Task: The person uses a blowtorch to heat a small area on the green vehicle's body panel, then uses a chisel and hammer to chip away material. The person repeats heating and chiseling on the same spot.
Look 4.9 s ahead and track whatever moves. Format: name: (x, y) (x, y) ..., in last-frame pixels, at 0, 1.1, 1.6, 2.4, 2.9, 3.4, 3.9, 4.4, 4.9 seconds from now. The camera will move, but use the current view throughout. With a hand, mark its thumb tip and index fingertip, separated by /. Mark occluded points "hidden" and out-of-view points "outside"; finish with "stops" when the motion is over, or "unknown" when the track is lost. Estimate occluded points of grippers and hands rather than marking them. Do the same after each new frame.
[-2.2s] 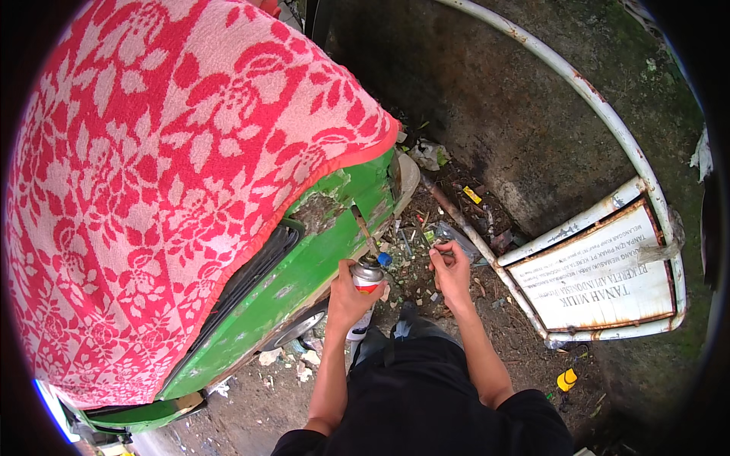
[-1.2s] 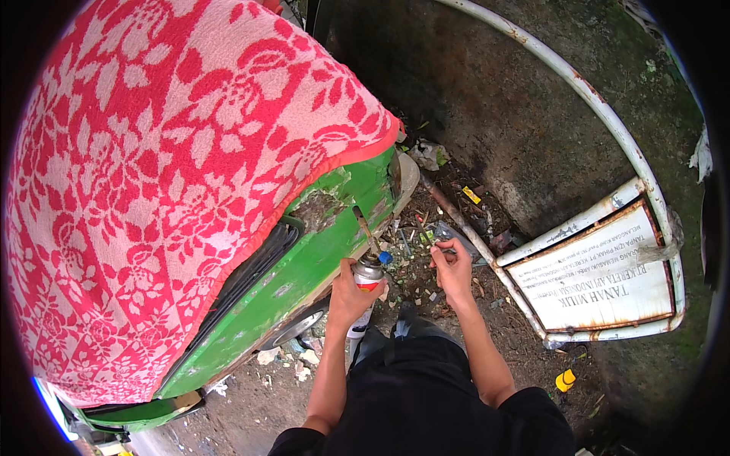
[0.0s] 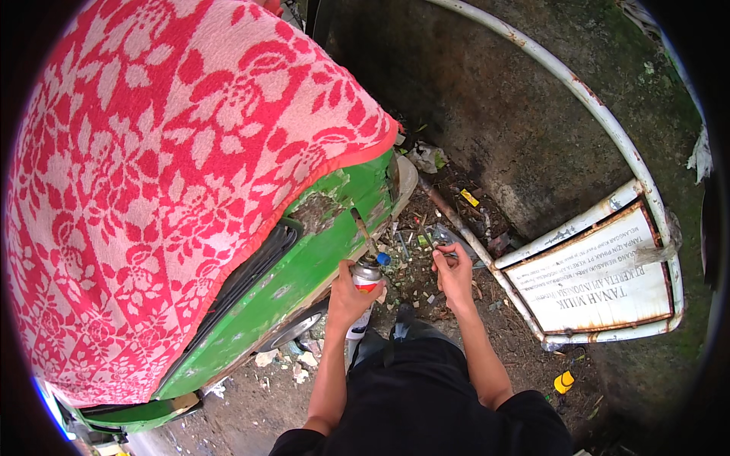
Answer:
flat metal scraper chisel: (448, 255) (448, 258) (443, 250) (360, 147) (365, 145) stops
left hand: (385, 283)/(356, 265) (383, 285)/(353, 268) (381, 291)/(349, 270) (390, 280)/(356, 266) (394, 268)/(360, 260) stops
right hand: (436, 251)/(436, 251) (435, 252)/(437, 253) (428, 247)/(430, 246) (366, 157)/(373, 148) stops

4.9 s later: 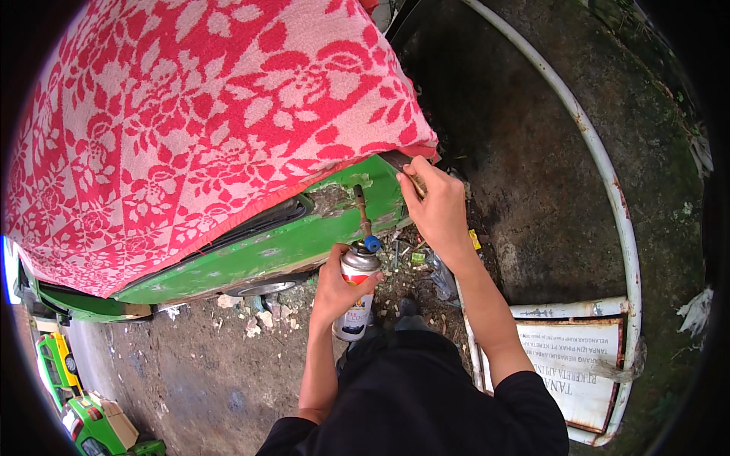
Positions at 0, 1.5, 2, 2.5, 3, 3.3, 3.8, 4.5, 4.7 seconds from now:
right hand: (402, 176)/(410, 172) (403, 177)/(416, 176) (402, 176)/(412, 174) (404, 176)/(416, 176) (404, 176)/(415, 176) (403, 177)/(415, 177) (403, 178)/(414, 176) (404, 186)/(413, 184) (405, 193)/(413, 190)

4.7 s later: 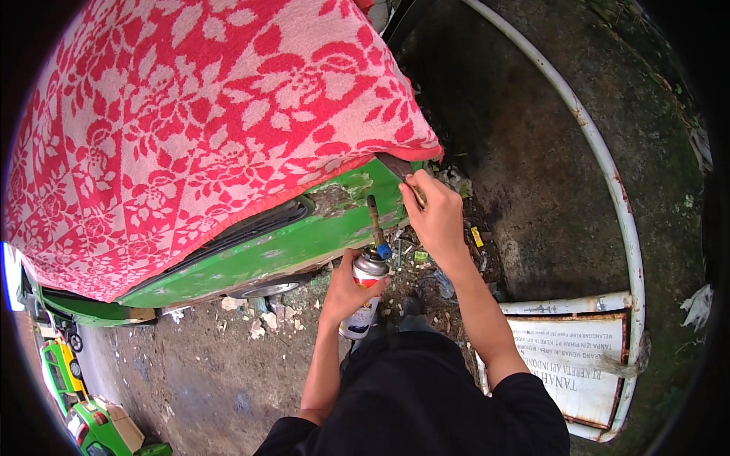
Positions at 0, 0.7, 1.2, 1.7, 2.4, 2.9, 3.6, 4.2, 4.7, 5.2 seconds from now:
flat metal scraper chisel: (404, 173) (409, 191) (419, 212) (420, 221) (418, 222) (419, 223) (410, 220) (413, 225) (415, 236) (418, 239)
right hand: (403, 187)/(411, 183) (410, 203)/(420, 202) (421, 221)/(429, 222) (423, 228)/(431, 229) (422, 229)/(429, 229) (423, 231)/(430, 232) (413, 227)/(420, 227) (417, 233)/(424, 234) (419, 242)/(426, 242) (421, 244)/(428, 244)

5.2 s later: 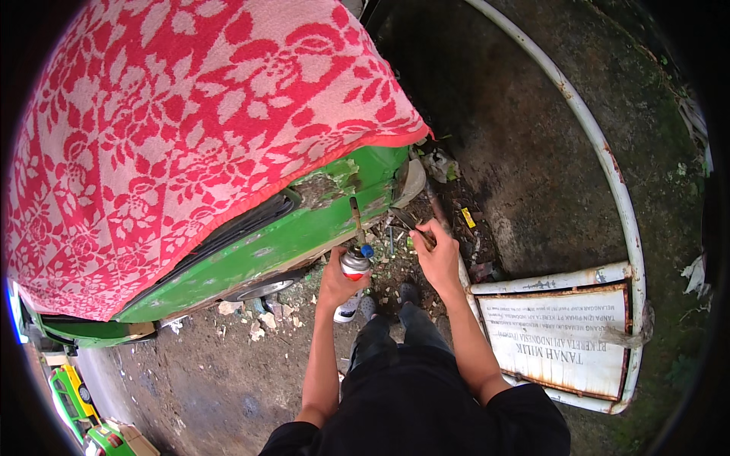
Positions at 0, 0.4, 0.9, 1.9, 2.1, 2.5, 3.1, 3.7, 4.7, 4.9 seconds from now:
flat metal scraper chisel: (411, 227) (410, 227) (409, 224) (409, 220) (409, 221) (410, 221) (405, 221) (357, 170) stops
right hand: (414, 232)/(422, 231) (413, 232)/(419, 232) (413, 232)/(419, 231) (412, 230)/(419, 229) (412, 230)/(421, 229) (414, 229)/(421, 229) (409, 226)/(417, 224) (366, 173)/(376, 170) stops

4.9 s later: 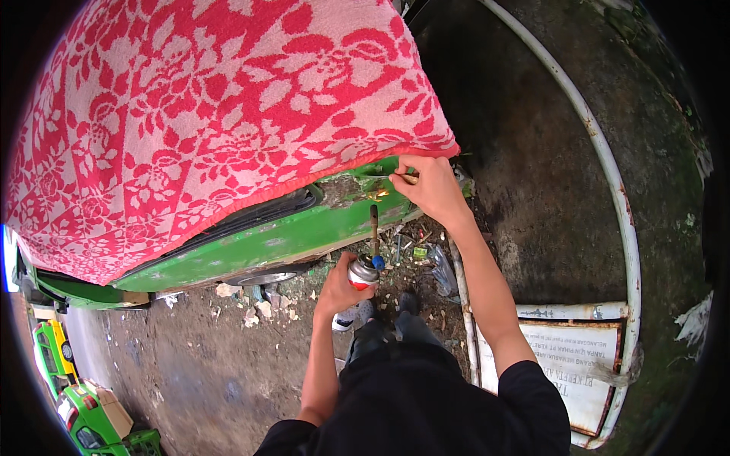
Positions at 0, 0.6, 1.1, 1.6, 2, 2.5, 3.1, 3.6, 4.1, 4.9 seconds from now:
butane canister blowtorch: (363, 277) (362, 280) (360, 280) (351, 285) (347, 290) (321, 264) (283, 244) (286, 237) stops
flat metal scraper chisel: (387, 174) (385, 176) (388, 177) (397, 181) (414, 199) (399, 247) (350, 232) (374, 202) (355, 229) (355, 216)
left hand: (375, 288)/(356, 259) (376, 290)/(357, 261) (375, 292)/(355, 264) (368, 297)/(348, 268) (360, 304)/(343, 272) (328, 282)/(331, 247) (286, 263)/(304, 234) (286, 255)/(306, 229) stops
right hand: (393, 180)/(403, 176) (391, 180)/(404, 174) (394, 180)/(406, 175) (401, 186)/(413, 183) (421, 203)/(430, 206) (393, 253)/(396, 253) (348, 226)/(352, 228) (360, 214)/(362, 218) (357, 218)/(357, 223) (352, 217)/(351, 224)

